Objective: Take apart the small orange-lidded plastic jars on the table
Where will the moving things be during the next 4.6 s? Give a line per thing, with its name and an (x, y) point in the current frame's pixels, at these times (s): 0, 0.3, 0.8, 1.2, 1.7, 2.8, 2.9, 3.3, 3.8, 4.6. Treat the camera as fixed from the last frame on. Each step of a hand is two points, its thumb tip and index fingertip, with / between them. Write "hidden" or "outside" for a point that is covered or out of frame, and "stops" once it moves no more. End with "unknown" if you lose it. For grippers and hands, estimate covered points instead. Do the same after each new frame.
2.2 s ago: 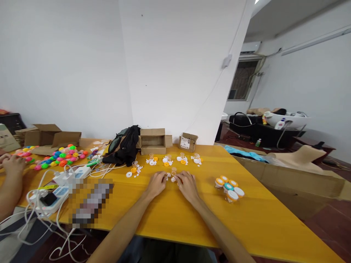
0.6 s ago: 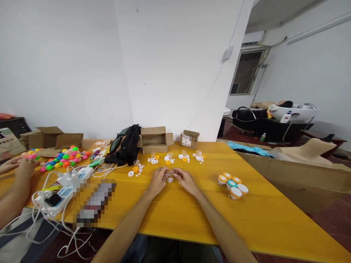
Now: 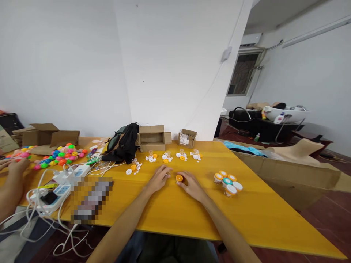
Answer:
left hand: (168, 175)/(175, 171) (170, 175)/(177, 168) (173, 183)/(177, 175) (175, 182)/(176, 179) (177, 182)/(176, 180) (177, 182)/(180, 176) (178, 181)/(180, 176) (177, 182)/(177, 177) (174, 183)/(175, 179) (175, 183)/(174, 178)

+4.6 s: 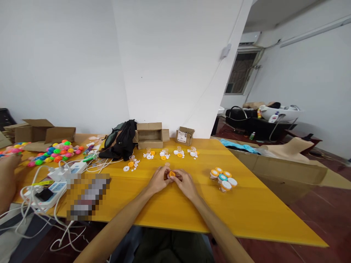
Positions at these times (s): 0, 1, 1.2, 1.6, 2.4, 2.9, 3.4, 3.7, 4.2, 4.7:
right hand: (170, 176)/(168, 175) (176, 175)/(170, 175) (174, 176)/(168, 178) (174, 178)/(169, 179) stops

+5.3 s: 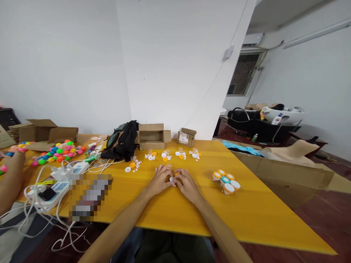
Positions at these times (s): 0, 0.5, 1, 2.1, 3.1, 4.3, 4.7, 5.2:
left hand: (175, 186)/(173, 180) (176, 186)/(173, 180) (173, 185)/(173, 180) (172, 183)/(171, 182) (173, 184)/(171, 183) (172, 180)/(172, 183) (166, 175)/(167, 179) (161, 171)/(164, 170)
right hand: (175, 179)/(172, 182) (175, 179)/(173, 182) (177, 177)/(175, 179) (174, 180)/(169, 180) (174, 180)/(171, 180) (175, 180)/(172, 184) (177, 177)/(174, 180) (180, 177)/(176, 175)

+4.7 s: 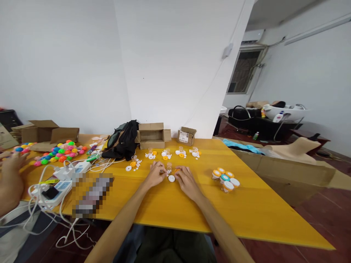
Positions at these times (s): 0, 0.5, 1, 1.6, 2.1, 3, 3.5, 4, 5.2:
white plastic disc: (172, 178) (172, 178) (172, 178) (172, 178) (172, 179) (166, 174) (158, 172) (161, 174) (161, 173)
left hand: (166, 174)/(167, 177) (161, 170)/(164, 169) (161, 171)/(166, 169) (167, 178)/(171, 175) (172, 183)/(172, 179) (165, 177)/(165, 174) (157, 175)/(157, 173) (161, 177)/(161, 174) (164, 176)/(166, 173)

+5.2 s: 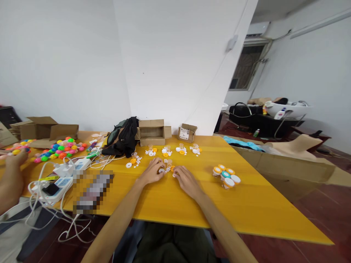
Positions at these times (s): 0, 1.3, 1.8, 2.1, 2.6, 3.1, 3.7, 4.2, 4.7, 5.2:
left hand: (164, 173)/(167, 170) (164, 174)/(170, 168) (164, 174)/(170, 171) (163, 174)/(170, 171) (165, 174)/(168, 175) (161, 173)/(168, 172) (164, 173)/(170, 171) (167, 173)/(171, 170) (174, 176)/(174, 177) (173, 175)/(173, 176)

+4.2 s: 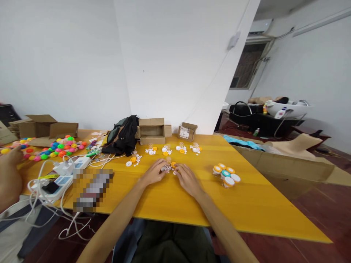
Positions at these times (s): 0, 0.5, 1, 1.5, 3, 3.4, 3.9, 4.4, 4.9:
left hand: (167, 172)/(171, 169) (174, 175)/(174, 175) (173, 174)/(173, 175) (169, 173)/(171, 172) (167, 173)/(172, 172) (170, 176)/(175, 176) (170, 173)/(171, 162) (175, 180)/(171, 155) (158, 152)/(160, 153)
right hand: (176, 171)/(173, 174) (174, 171)/(173, 175) (174, 172)/(173, 174) (176, 172)/(173, 174) (178, 169)/(174, 170) (179, 171)/(174, 173) (176, 171)/(175, 168) (172, 173)/(173, 159) (161, 168)/(167, 155)

